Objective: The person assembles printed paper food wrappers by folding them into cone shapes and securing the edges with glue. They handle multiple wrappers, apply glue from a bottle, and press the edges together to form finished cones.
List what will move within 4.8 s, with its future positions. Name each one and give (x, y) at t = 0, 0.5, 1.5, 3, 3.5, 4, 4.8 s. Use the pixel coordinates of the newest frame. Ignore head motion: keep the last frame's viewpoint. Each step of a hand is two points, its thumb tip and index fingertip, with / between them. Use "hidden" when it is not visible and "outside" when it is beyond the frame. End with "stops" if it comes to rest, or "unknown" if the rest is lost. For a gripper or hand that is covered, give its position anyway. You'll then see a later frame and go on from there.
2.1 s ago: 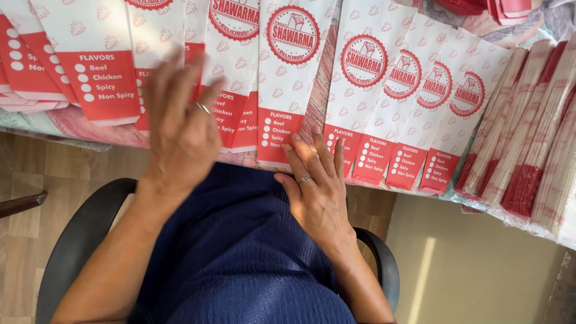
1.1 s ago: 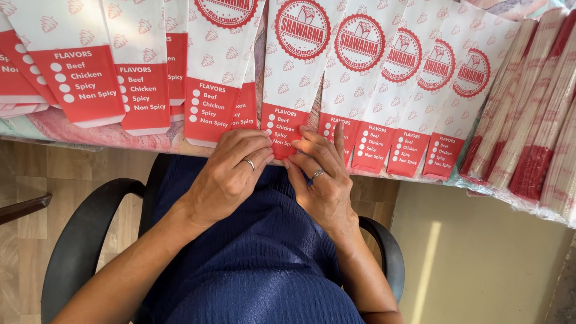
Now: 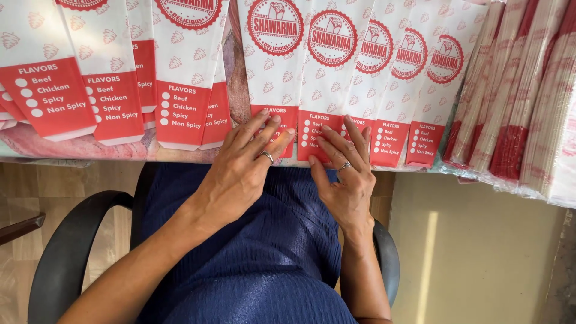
red and white shawarma wrapper: (186, 52) (188, 48) (210, 62) outside (225, 56) stops
red and white shawarma wrapper: hidden hidden hidden (110, 39) (91, 75) stops
left hand: (266, 156)/(291, 131) (197, 111)/(214, 76) (208, 57)/(183, 1) (131, 42)/outside (197, 115)/(197, 103) (210, 134)/(217, 126) (193, 142)/(217, 130)
right hand: (312, 154)/(316, 141) (246, 153)/(234, 133) (200, 163)/(203, 131) (450, 102)/(439, 29) (236, 144)/(223, 124) (241, 159)/(238, 152) (240, 157)/(237, 151)

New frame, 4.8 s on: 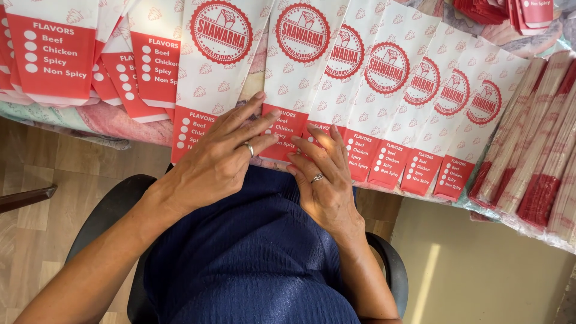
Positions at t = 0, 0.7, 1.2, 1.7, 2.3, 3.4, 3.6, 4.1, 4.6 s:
red and white shawarma wrapper: (214, 72) (214, 72) (214, 72) (214, 72) (214, 72) (246, 59) (244, 63) stops
left hand: (252, 144)/(276, 135) (269, 160)/(268, 156) (271, 153)/(268, 151) (265, 151)/(283, 148) (266, 149)/(283, 142) (237, 151)/(234, 144) (230, 157)/(229, 145) (229, 144)/(224, 145) (215, 136)/(228, 140)
right hand: (292, 164)/(290, 157) (283, 165)/(285, 163) (283, 158)/(288, 156) (325, 164)/(334, 147) (320, 163)/(330, 152) (260, 159)/(261, 154) (244, 159)/(249, 154) (243, 153)/(247, 158) (249, 150)/(248, 145)

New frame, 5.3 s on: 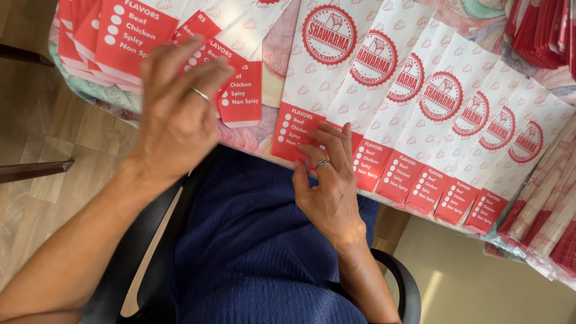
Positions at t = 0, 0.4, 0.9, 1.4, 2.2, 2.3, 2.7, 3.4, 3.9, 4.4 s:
red and white shawarma wrapper: hidden hidden (186, 8) (297, 57) (281, 54) (281, 54) (276, 58) stops
red and white shawarma wrapper: (249, 50) (249, 50) (249, 50) (249, 50) (249, 50) (249, 50) (249, 50) (249, 50) (249, 50) outside
left hand: (199, 89)/(226, 67) (180, 66)/(210, 44) (145, 12)/outside (246, 113)/(283, 92) (272, 122)/(266, 97) (251, 122)/(245, 119) (234, 146)/(233, 133) (237, 126)/(236, 126) (202, 118)/(229, 125) (149, 71)/(171, 56)
right hand: (302, 157)/(300, 149) (306, 156)/(303, 146) (306, 155)/(303, 145) (305, 157)/(303, 143) (306, 158)/(302, 143) (306, 159)/(296, 146) (248, 151)/(254, 146) (252, 137)/(255, 141) (261, 141)/(252, 139) (263, 143)/(254, 141)

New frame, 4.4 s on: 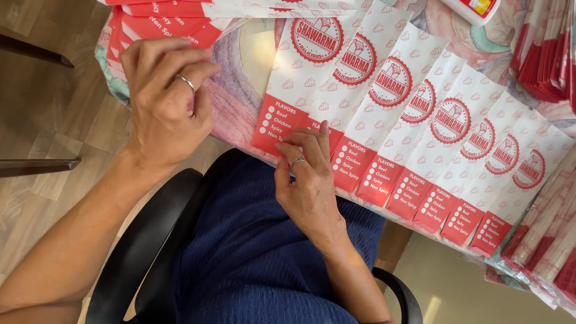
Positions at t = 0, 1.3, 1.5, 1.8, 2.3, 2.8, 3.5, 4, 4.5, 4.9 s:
white glue bottle with red tip: (472, 8) (472, 8) (472, 8) (472, 8) (472, 8) (472, 8) (472, 8) (491, 5) outside (551, 317)
red and white shawarma wrapper: (248, 9) (264, 55) (261, 56) (263, 57) (264, 61) (266, 61) (275, 43) (275, 43) hidden hidden
left hand: (190, 80)/(214, 68) (240, 108)/(258, 95) (216, 124)/(219, 121) (211, 132)/(216, 120) (220, 118)/(215, 121) (206, 111)/(219, 110) (256, 108)/(282, 121) (356, 122)/(370, 134) (519, 243)/(530, 242) (475, 246)/(482, 240)
right hand: (286, 153)/(279, 150) (289, 154)/(281, 143) (257, 146)/(255, 140) (227, 141)/(235, 135) (233, 131)/(236, 138) (242, 134)/(235, 129) (448, 68)/(463, 66) (473, 20)/outside outside (538, 314)/outside

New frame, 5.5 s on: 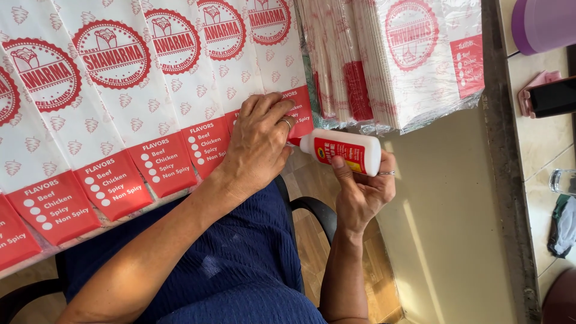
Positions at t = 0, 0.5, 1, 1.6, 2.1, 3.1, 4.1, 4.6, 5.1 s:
white glue bottle with red tip: (340, 150) (340, 153) (363, 154) (342, 154) (341, 151) (306, 164) (312, 163) (308, 162) (338, 163)
left hand: (288, 148)/(294, 122) (290, 146)/(294, 122) (295, 135)/(292, 122) (288, 127)/(291, 123) (282, 125)/(290, 123) (250, 167)/(258, 141) (251, 146)/(259, 141) (249, 144)/(260, 141) (242, 139)/(259, 137)
right hand: (337, 154)/(361, 146) (333, 156)/(358, 150) (359, 157)/(382, 154) (337, 157)/(362, 152) (338, 153)/(362, 150) (302, 171)/(326, 160) (311, 168)/(334, 158) (304, 167)/(329, 159) (339, 167)/(360, 162)

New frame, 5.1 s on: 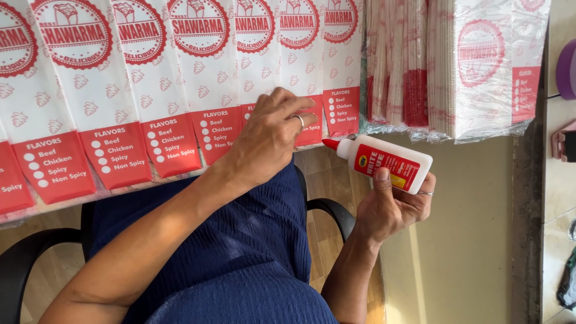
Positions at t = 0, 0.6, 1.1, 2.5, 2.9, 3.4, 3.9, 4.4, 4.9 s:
white glue bottle with red tip: (384, 162) (322, 163) (310, 163) (339, 160) (334, 166) (279, 165) (270, 163) (290, 166) (302, 160)
left hand: (296, 124)/(313, 124) (261, 163)/(263, 137) (261, 165)/(262, 135) (263, 134)/(267, 137) (231, 137)/(228, 136) (219, 173)/(214, 149) (218, 172)/(212, 147) (220, 161)/(210, 148) (205, 144)/(214, 150)
right hand: (384, 167)/(404, 166) (315, 170)/(340, 159) (304, 172)/(330, 161) (333, 165)/(360, 160) (331, 173)/(355, 165) (276, 175)/(300, 159) (270, 174)/(291, 157) (287, 176)/(312, 162) (302, 168)/(323, 156)

